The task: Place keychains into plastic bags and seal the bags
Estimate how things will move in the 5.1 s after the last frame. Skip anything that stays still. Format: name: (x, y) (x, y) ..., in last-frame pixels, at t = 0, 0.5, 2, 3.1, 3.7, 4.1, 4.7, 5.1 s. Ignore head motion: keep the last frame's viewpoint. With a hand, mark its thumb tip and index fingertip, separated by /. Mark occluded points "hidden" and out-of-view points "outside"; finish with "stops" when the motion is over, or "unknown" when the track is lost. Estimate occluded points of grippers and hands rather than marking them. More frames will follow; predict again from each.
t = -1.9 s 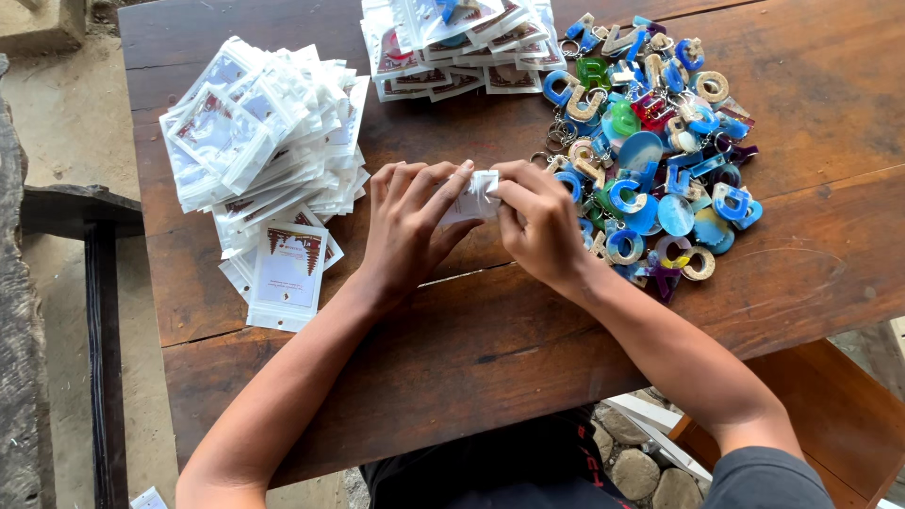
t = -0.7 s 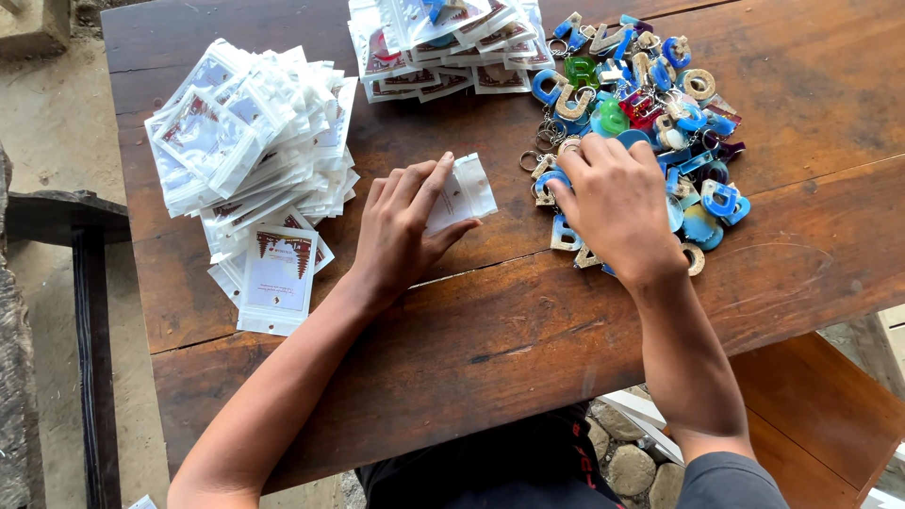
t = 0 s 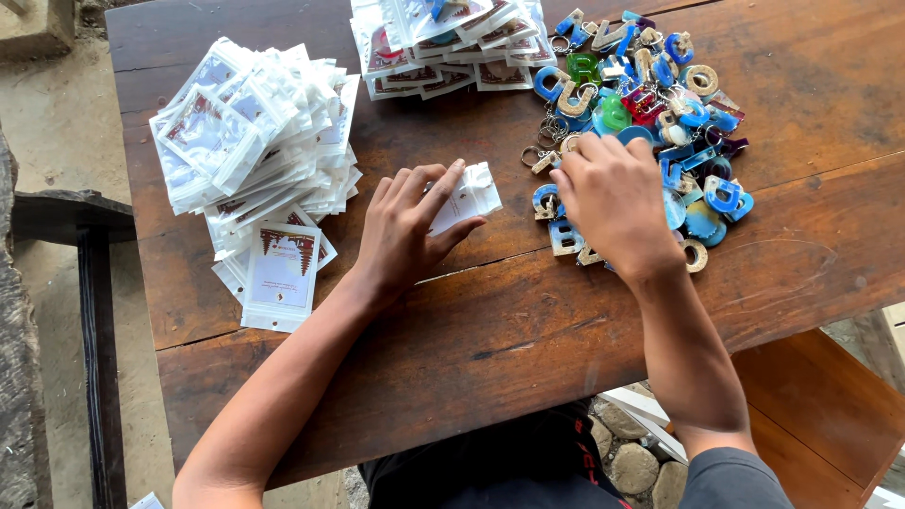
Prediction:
small white zip bag with clear front: (462, 198) (464, 198) (440, 176) stops
round blue and gold letter keychain: (547, 202) (549, 203) (493, 187) (510, 215) (500, 229) (499, 240) stops
left hand: (480, 218)/(463, 161) (479, 219)/(466, 162) (463, 192)/(423, 138) stops
right hand: (554, 171)/(569, 172) (549, 218)/(555, 185) (483, 192)/(493, 186) (499, 191)/(520, 203) (505, 221)/(521, 191) (488, 243)/(504, 202) (489, 253)/(492, 222) (494, 268)/(487, 221)

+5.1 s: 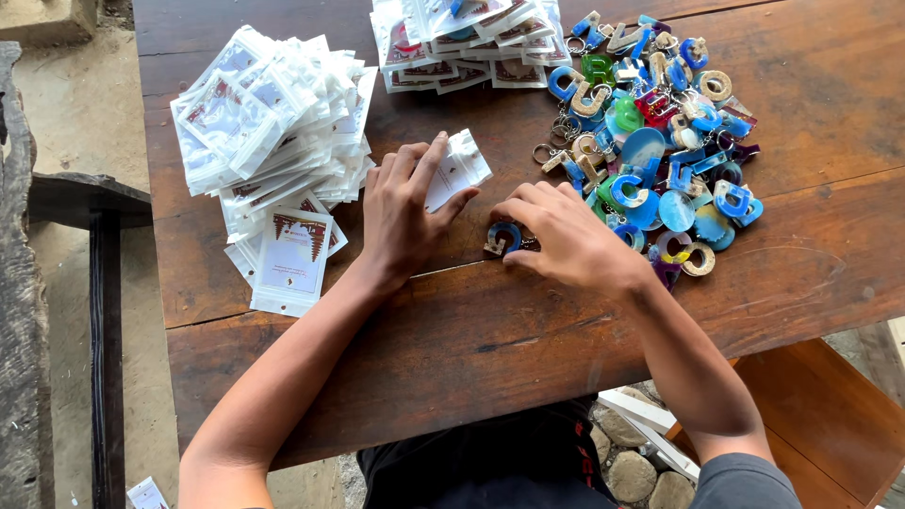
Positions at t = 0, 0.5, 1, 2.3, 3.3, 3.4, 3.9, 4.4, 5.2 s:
round blue and gold letter keychain: (502, 239) (500, 260) (496, 259) (499, 232) (524, 195) (526, 188) (530, 188) (513, 202) (516, 222)
right hand: (501, 263)/(496, 216) (513, 277)/(482, 234) (507, 276)/(483, 252) (505, 248)/(489, 217) (497, 216)/(502, 192) (501, 207)/(505, 189) (528, 165)/(531, 152) (512, 189)/(508, 166) (504, 235)/(490, 180)

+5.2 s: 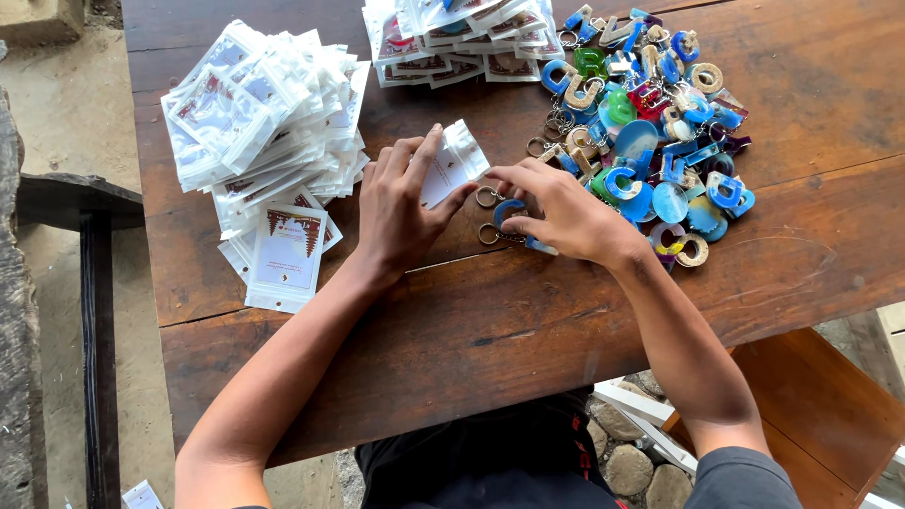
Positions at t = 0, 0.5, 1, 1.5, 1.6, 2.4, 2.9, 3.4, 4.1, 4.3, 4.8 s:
small white zip bag with clear front: (451, 163) (451, 162) (452, 163) (451, 162) (451, 163) (453, 164) (453, 170) (456, 169) (461, 178) stops
round blue and gold letter keychain: (511, 215) (510, 207) (509, 213) (513, 215) (512, 210) (512, 201) (517, 186) (523, 183) (519, 163) stops
left hand: (475, 184)/(438, 124) (475, 185)/(438, 126) (474, 185)/(437, 126) (475, 184)/(438, 126) (476, 185)/(439, 125) (474, 186)/(440, 127) (473, 195)/(449, 133) (475, 197)/(450, 132) (477, 204)/(461, 139) (481, 205)/(460, 141) (484, 207)/(461, 140)
right hand: (499, 228)/(485, 173) (496, 220)/(493, 178) (498, 231)/(487, 190) (494, 236)/(495, 204) (496, 229)/(498, 197) (498, 208)/(493, 186) (509, 184)/(503, 168) (520, 184)/(515, 165) (519, 161)/(532, 145) stops

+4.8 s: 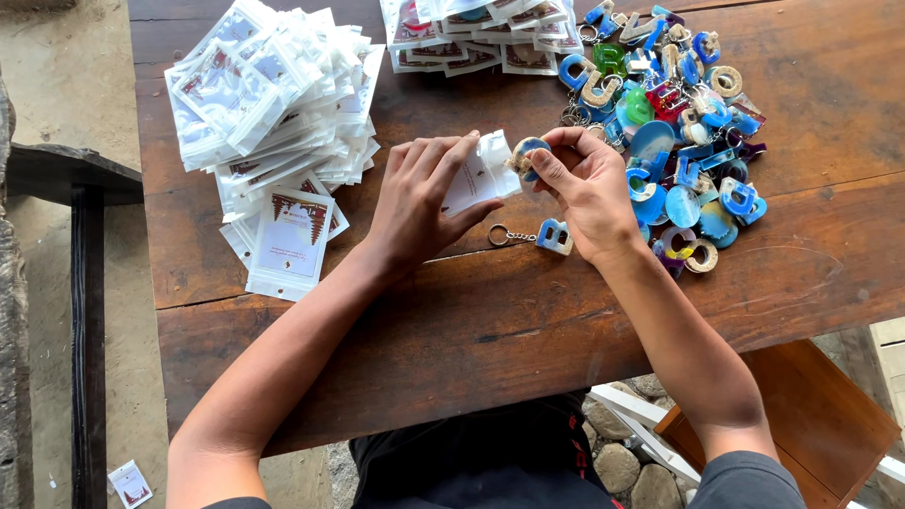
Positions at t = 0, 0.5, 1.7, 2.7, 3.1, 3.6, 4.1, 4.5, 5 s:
round blue and gold letter keychain: (529, 158) (532, 157) (536, 160) (519, 175) (517, 179) (515, 181) stops
left hand: (497, 202)/(479, 131) (498, 202)/(479, 129) (491, 201)/(480, 132) (494, 202)/(490, 141) (495, 205)/(491, 144) stops
right hand: (535, 151)/(544, 142) (528, 155)/(543, 139) (527, 166)/(532, 147) (511, 175)/(516, 153) (507, 180)/(523, 149) (506, 179)/(531, 148) (502, 183)/(528, 163) (505, 179)/(519, 153) (507, 181)/(510, 148)

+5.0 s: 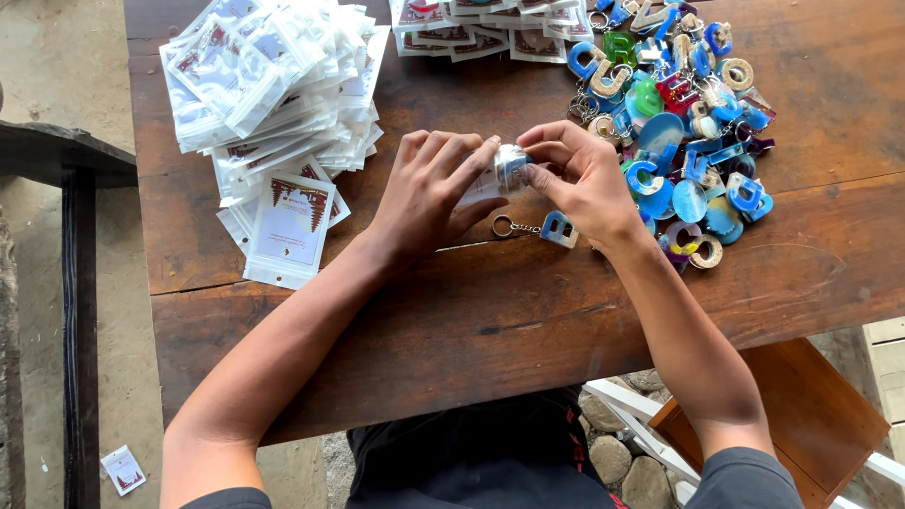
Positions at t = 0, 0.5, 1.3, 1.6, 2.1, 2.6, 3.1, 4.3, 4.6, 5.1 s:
small white zip bag with clear front: (486, 177) (486, 171) (484, 168) (486, 169) (487, 173) (488, 174) (488, 174) (489, 177) (492, 180) (506, 160)
round blue and gold letter keychain: (515, 170) (512, 166) (508, 163) (507, 165) (495, 176) (491, 178) (487, 179) (477, 186) (479, 190) (485, 166)
left hand: (499, 198)/(500, 139) (496, 196)/(496, 131) (498, 196)/(492, 128) (501, 198)/(497, 131) (502, 202)/(499, 140) (504, 201)/(497, 138) (505, 202)/(496, 134) (508, 208)/(501, 139) (506, 210)/(504, 144) (497, 205)/(485, 117)
right hand: (513, 171)/(517, 137) (525, 166)/(510, 122) (518, 166)/(525, 145) (520, 165)/(525, 149) (503, 175)/(513, 161) (501, 173)/(509, 162) (512, 176)/(507, 165) (506, 200)/(478, 198) (503, 206)/(479, 197) (535, 146)/(512, 149)

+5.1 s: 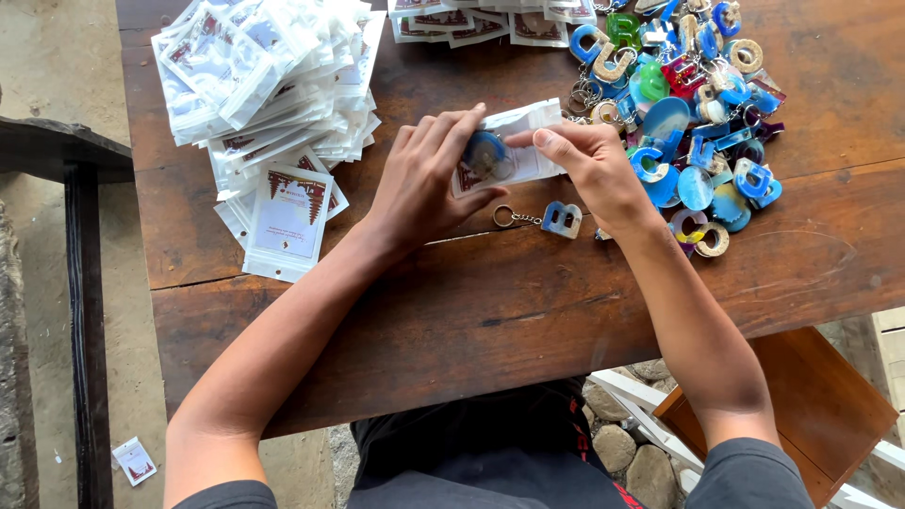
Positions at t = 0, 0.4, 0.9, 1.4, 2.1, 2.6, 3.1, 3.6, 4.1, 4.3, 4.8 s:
small white zip bag with clear front: (506, 147) (506, 149) (507, 145) (506, 149) (534, 135) (511, 174) (506, 186) (507, 187) (501, 194) (500, 198) (498, 202)
round blue and gold letter keychain: (485, 154) (485, 159) (484, 157) (478, 160) (520, 166) (515, 200) (510, 212) (511, 214) (499, 220) (495, 225) (492, 230)
left hand: (498, 194)/(483, 103) (496, 190)/(487, 113) (499, 188)/(485, 112) (497, 193)/(485, 112) (500, 180)/(489, 150) (488, 163)/(482, 153) (482, 162)/(471, 174) (481, 164)/(473, 176) stops
right hand: (536, 132)/(512, 136) (518, 151)/(498, 129) (520, 147)/(516, 149) (518, 152)/(508, 152) (543, 128)/(574, 89) (515, 144)/(521, 139) (506, 156)/(506, 152) (508, 157)/(505, 156) (505, 163)/(502, 163) (505, 173)/(504, 168) (507, 179)/(501, 173)

